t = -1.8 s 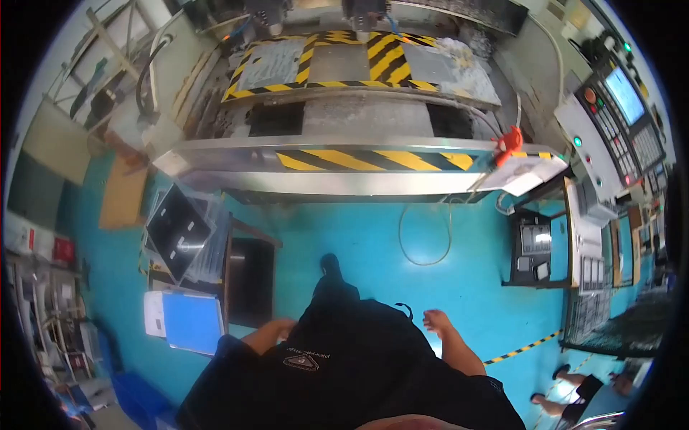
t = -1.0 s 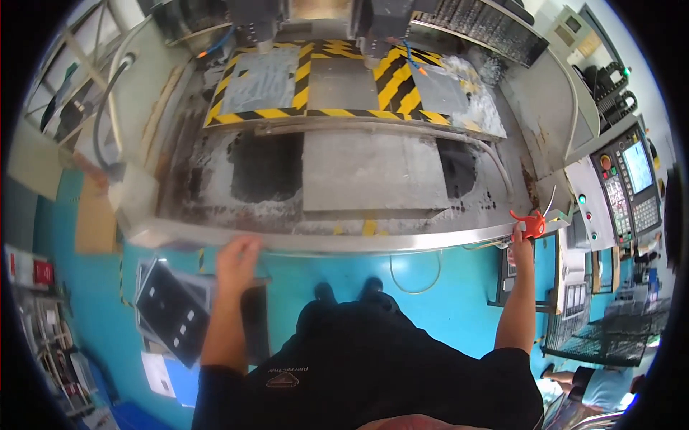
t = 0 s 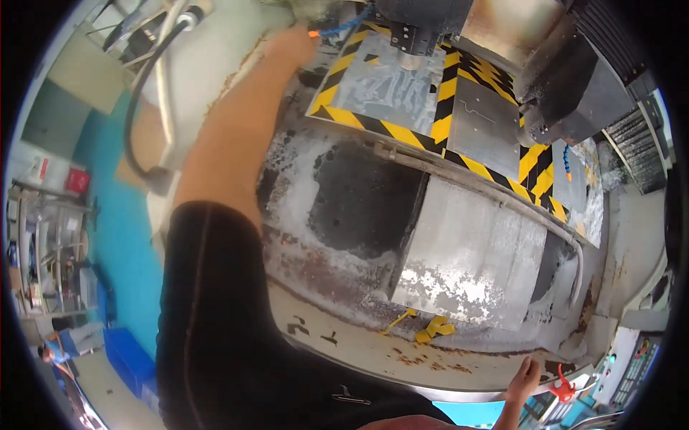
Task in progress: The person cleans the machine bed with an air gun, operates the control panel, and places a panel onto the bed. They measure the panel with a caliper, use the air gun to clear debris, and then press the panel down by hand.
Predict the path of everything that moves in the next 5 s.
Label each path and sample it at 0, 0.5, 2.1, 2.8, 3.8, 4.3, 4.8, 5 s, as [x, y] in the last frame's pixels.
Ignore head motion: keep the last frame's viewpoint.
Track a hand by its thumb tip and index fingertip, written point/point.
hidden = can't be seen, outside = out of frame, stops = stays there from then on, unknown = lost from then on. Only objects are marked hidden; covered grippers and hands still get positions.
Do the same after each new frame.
blue coolant hose with orange nozzle: [338, 28] hidden [337, 49] [309, 52] [285, 46] [284, 48] [287, 45] [286, 41]
left hand: [320, 40]/[304, 34] [347, 58]/[356, 42] [361, 65]/[354, 72] [341, 64]/[335, 71] [312, 59]/[309, 65] [313, 54]/[309, 64] [312, 52]/[310, 61] [313, 49]/[312, 59]
right hand: [527, 360]/[526, 362] [527, 363]/[524, 372] [518, 367]/[516, 373] [518, 367]/[516, 373] [521, 368]/[518, 374] [525, 367]/[522, 374] stops

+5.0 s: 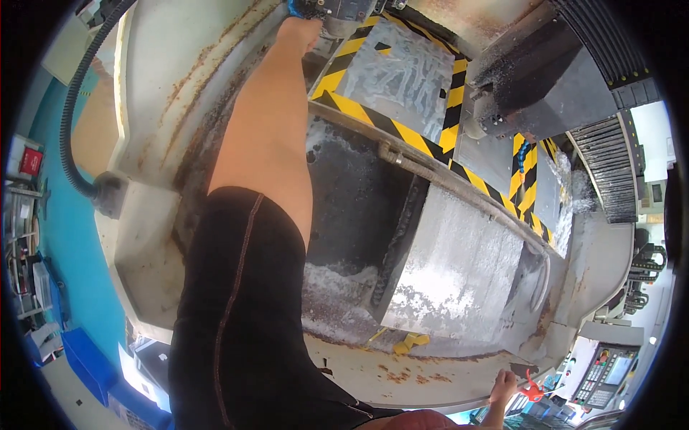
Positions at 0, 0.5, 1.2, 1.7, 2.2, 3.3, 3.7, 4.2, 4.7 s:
blue coolant hose with orange nozzle: [293, 9] outside outside outside stops
blue coolant hose with orange nozzle: [522, 156] [522, 156] [522, 156] [522, 156] [522, 156] [519, 73] [515, 67] [495, 56] [486, 47]
left hand: [320, 24]/[316, 35] [318, 15]/[313, 26] outside/[316, 7] [229, 214]/[238, 155] [211, 275]/[195, 253] [211, 301]/[201, 289] [211, 299]/[204, 284] [215, 258]/[208, 244] [228, 216]/[221, 209]
right hand: [503, 373]/[501, 378] [506, 372]/[503, 378] [512, 372]/[509, 378] [521, 366]/[520, 366] [543, 327]/[546, 321] [538, 103]/[536, 108] [532, 81]/[527, 88] [515, 61]/[511, 71] [507, 51]/[502, 58]

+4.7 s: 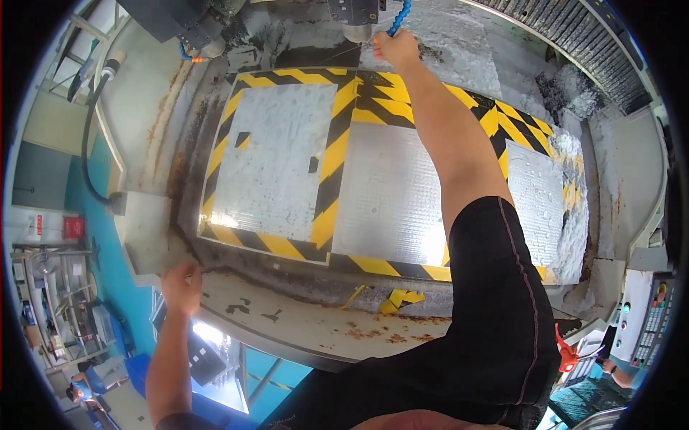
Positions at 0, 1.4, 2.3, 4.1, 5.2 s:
left hand: [195, 273]/[194, 269] [194, 270]/[193, 267] [194, 271]/[193, 267] [360, 320]/[347, 306] [438, 323]/[423, 313]
right hand: [375, 34]/[377, 43] [372, 35]/[378, 43] [373, 35]/[384, 41] [592, 365]/[598, 355] unknown

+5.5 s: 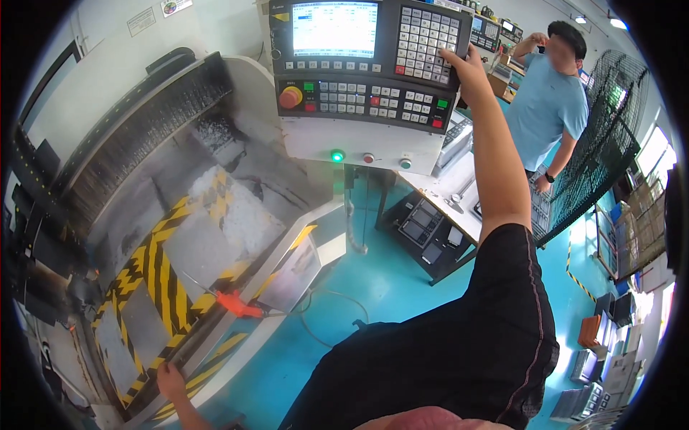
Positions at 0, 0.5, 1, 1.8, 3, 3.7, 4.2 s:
red air gun: [236, 304] [236, 304] [236, 304] [247, 295] [167, 364] [153, 322] [176, 354]
black glossy panel: outside outside outside outside outside hidden [111, 379]
left hand: [168, 363]/[166, 364] [168, 361]/[167, 363] [170, 363]/[168, 364] [194, 350]/[178, 346] outside unknown
right hand: [441, 52]/[460, 44] [444, 31]/[453, 34] [446, 78]/[464, 66] [263, 299]/[250, 277] [185, 361]/[191, 350] [167, 329]/[176, 322] [184, 347]/[183, 329]

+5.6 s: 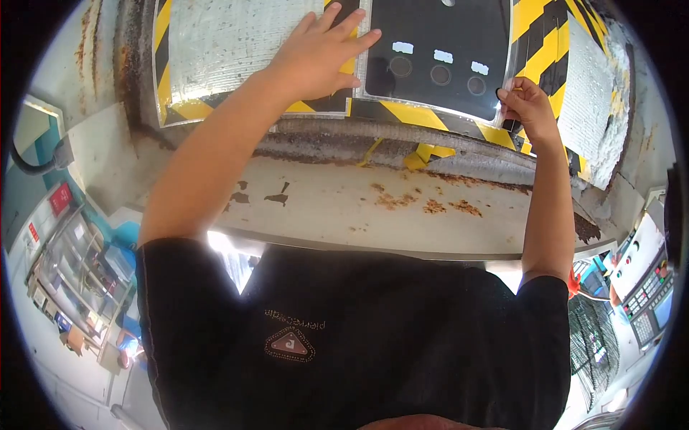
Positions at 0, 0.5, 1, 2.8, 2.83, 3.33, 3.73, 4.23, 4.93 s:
black glossy panel: [436, 48] [434, 49] [442, 28] [444, 34] [450, 36] [472, 43] [473, 41] [469, 41] [456, 43]
left hand: [357, 81]/[378, 33] [355, 79]/[375, 33] [358, 86]/[380, 30] [347, 87]/[378, 24] [342, 87]/[376, 23] [337, 93]/[368, 25] unknown
right hand: [501, 90]/[504, 87] [500, 89]/[502, 87] [502, 91]/[503, 89] [486, 93]/[510, 61] [485, 92]/[509, 58] [480, 91]/[504, 58] [478, 93]/[503, 57] [479, 93]/[503, 58] [484, 94]/[508, 58]

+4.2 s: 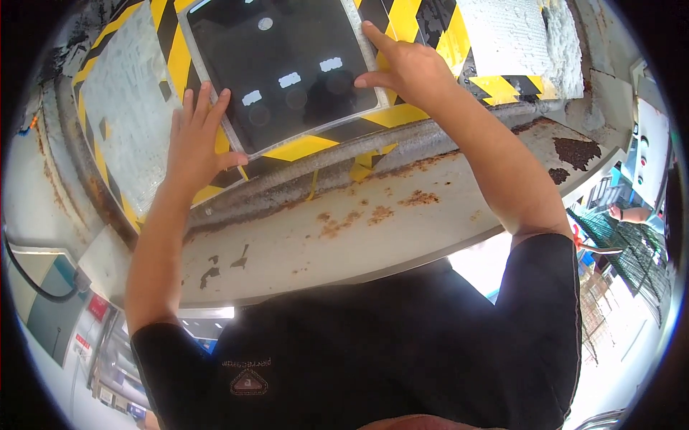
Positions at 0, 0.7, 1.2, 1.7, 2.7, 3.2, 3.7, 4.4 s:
black glossy panel: [278, 60] [286, 64] [284, 58] [273, 55] [245, 11] stops
left hand: [244, 160]/[225, 91] [235, 148]/[232, 88] [239, 140]/[235, 84] [237, 149]/[234, 89] [310, 213]/[308, 194] [287, 213]/[273, 213] [286, 225]/[269, 221] [323, 229]/[302, 226]
right hand: [360, 82]/[368, 29] [367, 80]/[375, 25] [370, 77]/[378, 22] [374, 88]/[381, 25] [645, 204]/[639, 200] [659, 209]/[662, 212] [656, 215]/[652, 206] unknown

